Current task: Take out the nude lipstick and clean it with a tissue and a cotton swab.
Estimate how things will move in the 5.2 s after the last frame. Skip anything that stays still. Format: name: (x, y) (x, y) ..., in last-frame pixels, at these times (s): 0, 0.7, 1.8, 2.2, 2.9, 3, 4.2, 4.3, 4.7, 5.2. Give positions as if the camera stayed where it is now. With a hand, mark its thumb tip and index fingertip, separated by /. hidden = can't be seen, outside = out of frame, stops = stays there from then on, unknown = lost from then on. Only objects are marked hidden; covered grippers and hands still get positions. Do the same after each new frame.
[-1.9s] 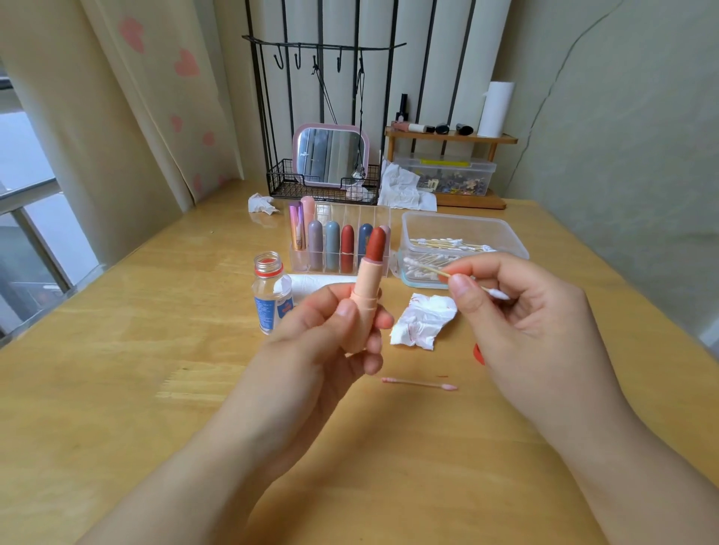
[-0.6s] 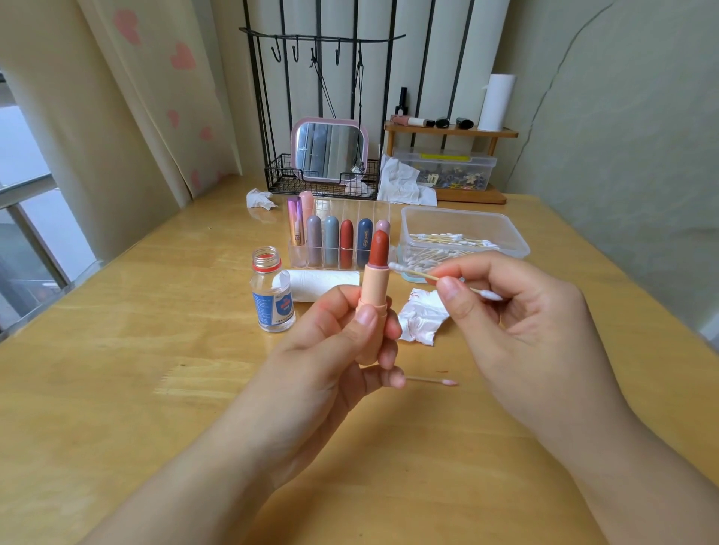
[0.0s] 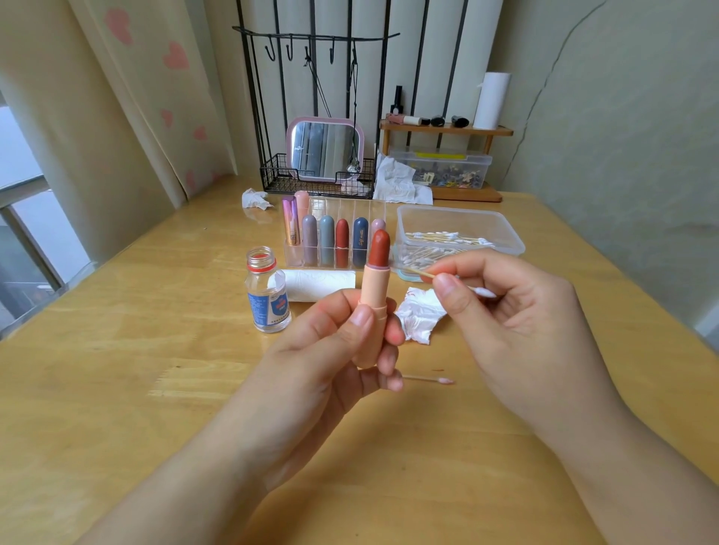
nude lipstick tube with red tip: (374, 297) (362, 288) (372, 289) (375, 291) (380, 293) (381, 293) (367, 289) (371, 291) stops
left hand: (376, 316)/(401, 321) (357, 294)/(405, 297) (373, 310)/(396, 313) (374, 312)/(400, 316) (378, 315)/(413, 319) (378, 315)/(413, 319) (375, 315)/(411, 312) (376, 314)/(415, 315) (382, 317)/(422, 320) (380, 315)/(418, 315)
right hand: (435, 279)/(423, 282) (432, 275)/(425, 282) (436, 272)/(428, 295) (435, 270)/(426, 296) (442, 266)/(426, 292) (442, 265)/(428, 293) (439, 273)/(428, 295) (437, 272)/(426, 295) (434, 276)/(426, 296) (440, 271)/(429, 293)

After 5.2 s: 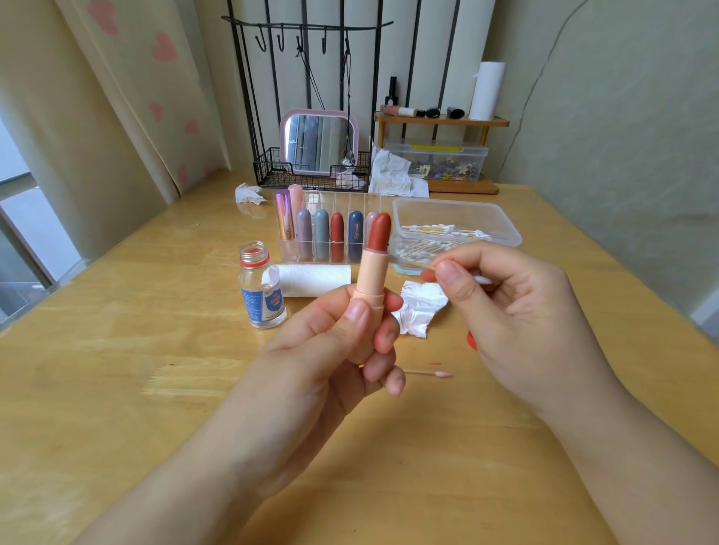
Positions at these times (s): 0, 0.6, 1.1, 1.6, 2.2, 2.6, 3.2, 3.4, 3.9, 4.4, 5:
white-tipped wooden cotton swab: (436, 269) (431, 273) (427, 277) (431, 274) (429, 280) (430, 278) (434, 282) (439, 273) (425, 290) (417, 290) (403, 304)
left hand: (374, 308)/(413, 308) (377, 308)/(418, 316) (388, 320)/(385, 329) (382, 310)/(416, 315) (358, 303)/(407, 310) (363, 297)/(403, 312) (377, 322)/(410, 300) (392, 327)/(406, 297) (385, 330)/(385, 298) (390, 329)/(375, 296) (387, 326)/(371, 300)
right hand: (435, 262)/(424, 286) (426, 267)/(422, 291) (422, 276)/(423, 292) (428, 270)/(428, 288) (423, 278)/(426, 297) (418, 272)/(424, 294) (427, 278)/(428, 297) (433, 268)/(434, 289) (417, 285)/(422, 301) (413, 289)/(411, 302) (400, 298)/(404, 308)

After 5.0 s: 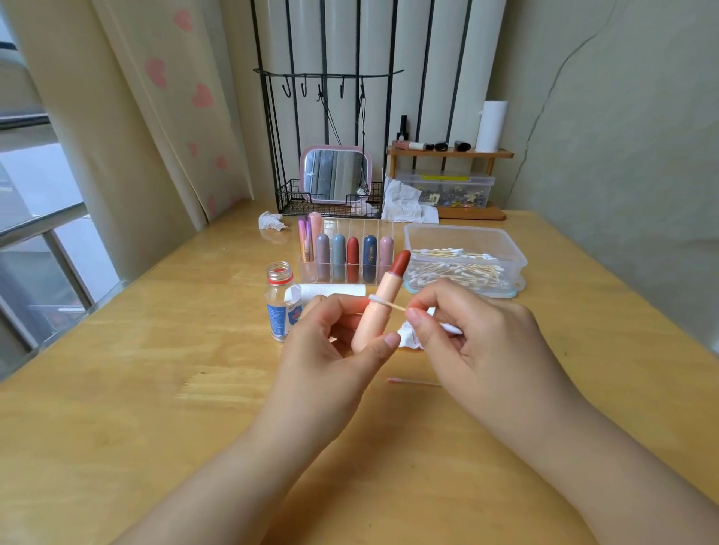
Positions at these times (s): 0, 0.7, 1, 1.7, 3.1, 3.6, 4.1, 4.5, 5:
nude lipstick tube with red tip: (380, 305) (375, 305) (374, 305) (378, 308) (387, 291) (385, 289) (380, 285) (384, 292) (392, 293)
white-tipped wooden cotton swab: (413, 314) (415, 307) (410, 309) (419, 305) (427, 301) (431, 298) (435, 293) (429, 301) (426, 307)
left hand: (400, 335)/(385, 311) (387, 334)/(373, 311) (388, 333)/(375, 310) (385, 336)/(375, 314) (382, 315)/(395, 310) (379, 310)/(402, 309) (377, 299)/(411, 301) (381, 306)/(422, 306) (387, 318)/(405, 324)
right hand: (411, 308)/(415, 318) (415, 307)/(413, 311) (412, 309)/(412, 318) (419, 302)/(418, 312) (420, 300)/(422, 312) (427, 295)/(423, 307) (431, 291)/(428, 300) (424, 297)/(421, 310) (411, 312)/(412, 323)

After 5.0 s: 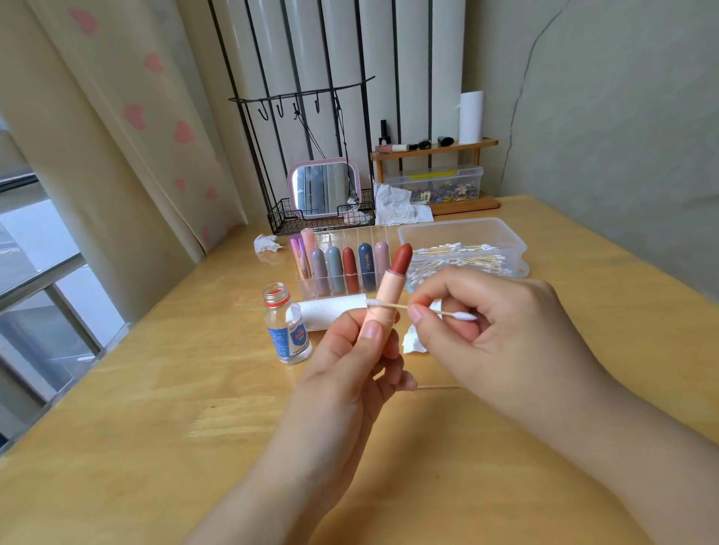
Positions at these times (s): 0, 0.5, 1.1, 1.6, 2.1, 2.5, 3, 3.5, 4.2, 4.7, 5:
nude lipstick tube with red tip: (385, 300) (372, 300) (366, 301) (367, 297) (369, 296) (362, 299) (366, 301) (368, 300) (365, 303) (368, 300) (385, 304)
left hand: (383, 326)/(404, 330) (381, 328)/(394, 325) (394, 333)/(375, 317) (385, 330)/(382, 320) (385, 325)/(405, 320) (370, 315)/(388, 335) (376, 321)/(380, 337) (377, 319)/(392, 334) (380, 324)/(380, 337) (370, 316)/(416, 320) (374, 319)/(430, 327)
right hand: (407, 317)/(409, 328) (417, 317)/(425, 326) (415, 323)/(429, 335) (418, 307)/(426, 313) (413, 304)/(432, 320) (406, 309)/(419, 317) (418, 310)/(423, 317) (413, 305)/(427, 324) (413, 312)/(425, 327) (416, 303)/(428, 319) (413, 304)/(427, 321)

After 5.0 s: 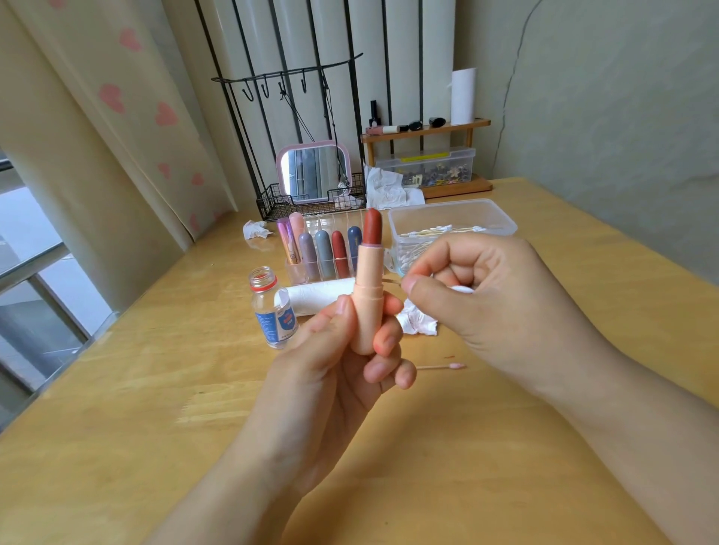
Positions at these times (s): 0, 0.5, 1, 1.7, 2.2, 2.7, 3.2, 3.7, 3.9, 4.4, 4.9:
nude lipstick tube with red tip: (368, 282) (345, 278) (346, 274) (345, 270) stops
left hand: (357, 297)/(414, 304) (357, 300)/(374, 298) (353, 296)/(387, 306) (354, 293)/(371, 302) (360, 301)/(363, 302) (348, 282)/(390, 296) (354, 294)/(368, 305) (369, 303)/(361, 298) (358, 299)/(368, 297) (356, 294)/(383, 295) (345, 290)/(394, 296)
right hand: (398, 282)/(412, 299) (382, 296)/(400, 308) (399, 291)/(408, 305) (398, 285)/(409, 299) (392, 289)/(406, 305) (399, 289)/(409, 305) (394, 286)/(414, 300) stops

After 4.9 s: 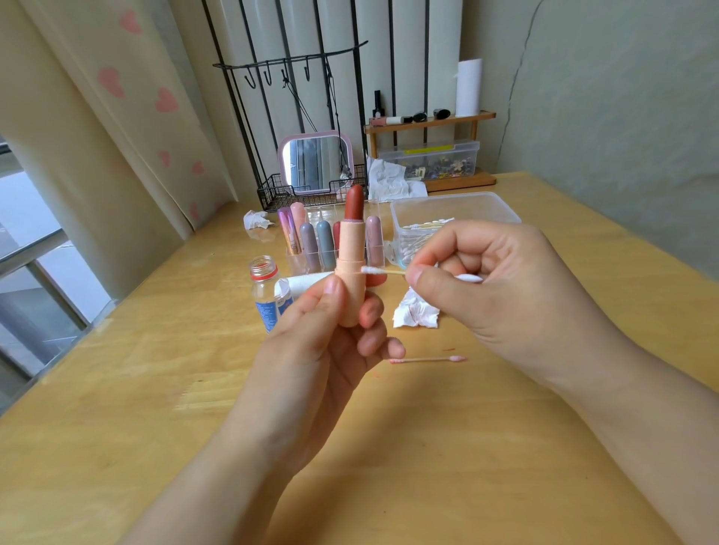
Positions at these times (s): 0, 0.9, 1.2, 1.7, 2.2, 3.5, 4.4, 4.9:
nude lipstick tube with red tip: (351, 256) (354, 262) (350, 254) (348, 257) (351, 255) (351, 260) (353, 259) (378, 267)
left hand: (348, 279)/(397, 286) (369, 291)/(382, 297) (363, 288)/(389, 290) (353, 278)/(392, 284) (349, 278)/(398, 286) (355, 279)/(400, 296) (356, 279)/(402, 293) (369, 284)/(419, 301)

